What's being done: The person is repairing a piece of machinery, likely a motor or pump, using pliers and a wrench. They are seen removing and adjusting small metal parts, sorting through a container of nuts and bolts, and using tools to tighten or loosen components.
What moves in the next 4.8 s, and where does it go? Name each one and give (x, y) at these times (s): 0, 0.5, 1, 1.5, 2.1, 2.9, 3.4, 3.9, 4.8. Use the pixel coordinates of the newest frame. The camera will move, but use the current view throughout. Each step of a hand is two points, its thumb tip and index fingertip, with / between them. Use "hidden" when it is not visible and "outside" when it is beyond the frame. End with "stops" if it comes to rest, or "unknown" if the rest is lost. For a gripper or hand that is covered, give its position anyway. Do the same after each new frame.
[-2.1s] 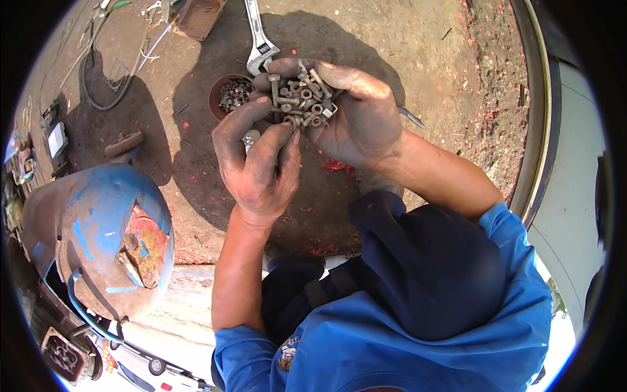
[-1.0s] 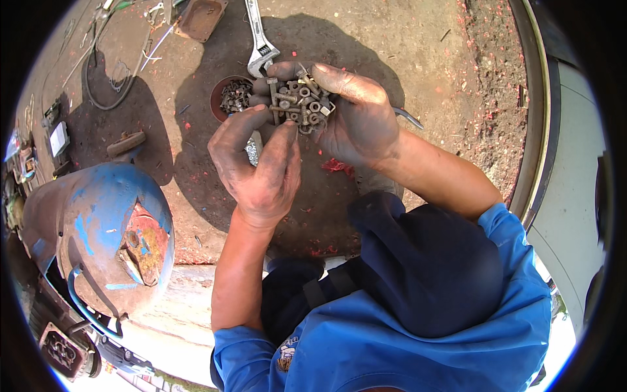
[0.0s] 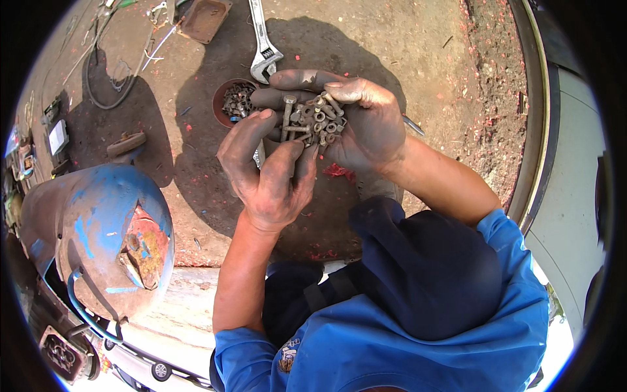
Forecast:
left hand: (309, 146)/(297, 141) (301, 141)/(284, 122) (297, 160)/(298, 140) (311, 194)/(312, 184) (256, 166)/(258, 162) (236, 179)/(238, 174) (243, 176)/(247, 170) (291, 151)/(292, 129) (265, 166)/(273, 138)
right hand: (342, 80)/(276, 79) (339, 55)/(272, 75) (308, 88)/(292, 93) (256, 107)/(250, 90) (290, 162)/(286, 153) (276, 178)/(269, 169) (265, 162)/(261, 170) (308, 85)/(261, 111) (342, 59)/(259, 114)

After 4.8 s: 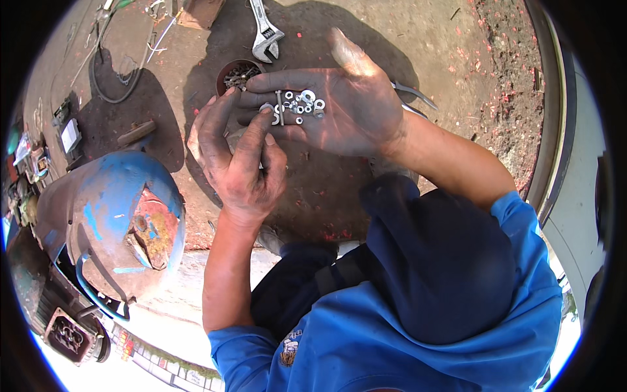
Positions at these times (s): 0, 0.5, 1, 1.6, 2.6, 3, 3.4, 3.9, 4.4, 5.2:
handful of silver washers and nuts: (297, 106) (279, 118) (292, 120) (291, 108) (274, 131) hidden hidden hidden hidden hidden
small silver washer: hidden hidden hidden hidden hidden hidden (167, 239) (124, 321) (84, 325) (83, 316)
left hand: (265, 140)/(270, 111) (295, 131)/(305, 112) (286, 128)/(280, 119) (283, 129)/(282, 123) (207, 139)/(199, 142) (169, 166)/(166, 159) (158, 247)/(166, 229) (128, 324)/(127, 316) (117, 336)/(111, 335) (117, 331)/(112, 336)
right hand: (334, 28)/(253, 89) (309, 42)/(247, 107) (305, 45)/(244, 105) (313, 36)/(254, 91) (285, 64)/(237, 113) (229, 153)/(232, 155) (232, 173)/(223, 166) (128, 324)/(120, 321) (84, 325)/(77, 322) (79, 316)/(75, 311)

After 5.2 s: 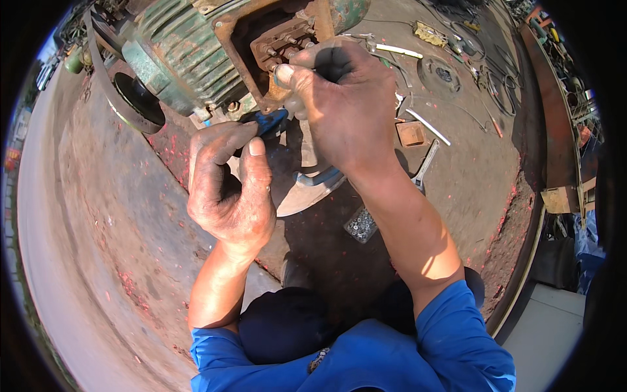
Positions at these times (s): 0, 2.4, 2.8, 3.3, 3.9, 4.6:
left hand: (259, 142)/(250, 130) (343, 240)/(355, 226) (335, 238)/(342, 229) (350, 239)/(352, 237) (349, 234)/(348, 235) (352, 236)/(353, 231)
right hand: (290, 70)/(300, 66) (383, 250)/(384, 242) (389, 237)/(390, 232) (383, 255)/(383, 251) stops

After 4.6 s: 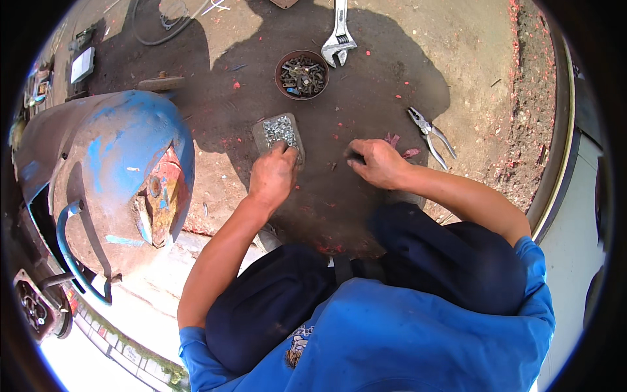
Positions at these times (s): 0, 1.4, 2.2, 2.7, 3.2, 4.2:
small silver nut: hidden (125, 287) (37, 282) (35, 284) (33, 282) (34, 274)
left hand: (291, 165)/(290, 159) (162, 290)/(157, 274) (138, 323)/(118, 324) (132, 324)/(116, 325) (135, 323)/(117, 325) (134, 318)/(124, 319)
right hand: (351, 165)/(350, 156) (125, 302)/(109, 306) (42, 282)/(40, 303) (40, 284)/(37, 306) (40, 281)/(34, 302) (39, 277)/(32, 287)

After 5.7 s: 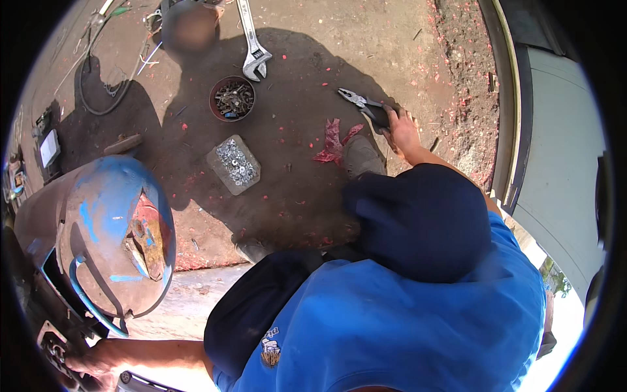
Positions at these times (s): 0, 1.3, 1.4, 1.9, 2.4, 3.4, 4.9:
gray-handled combination pliers: (366, 107) (112, 323) (113, 323) (111, 329) (117, 358) (104, 361) (105, 371)
right hand: (386, 131)/(388, 106) (169, 384)/(105, 369) (168, 386)/(107, 371) outside/(114, 382) outside outside outside

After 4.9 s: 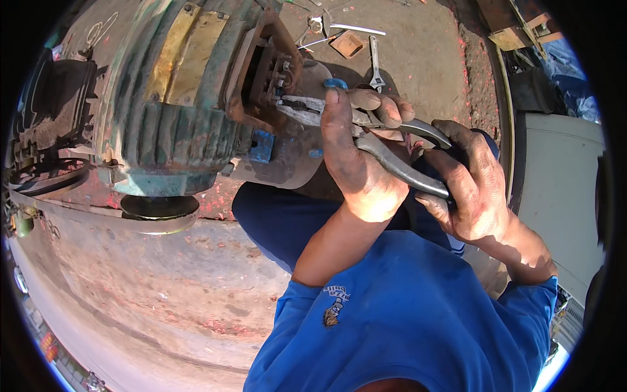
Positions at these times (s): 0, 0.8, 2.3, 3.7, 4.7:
gray-handled combination pliers: (358, 127) (360, 117) (371, 125) (364, 125) (380, 110)
left hand: (316, 100)/(369, 103) (298, 101)/(329, 76) (353, 148)/(296, 108) (344, 148)/(303, 105) (305, 147)/(246, 145)
right hand: (422, 199)/(440, 147) (445, 156)/(437, 116) (445, 180)/(427, 167) (444, 169)/(437, 142) (446, 165)/(429, 155)

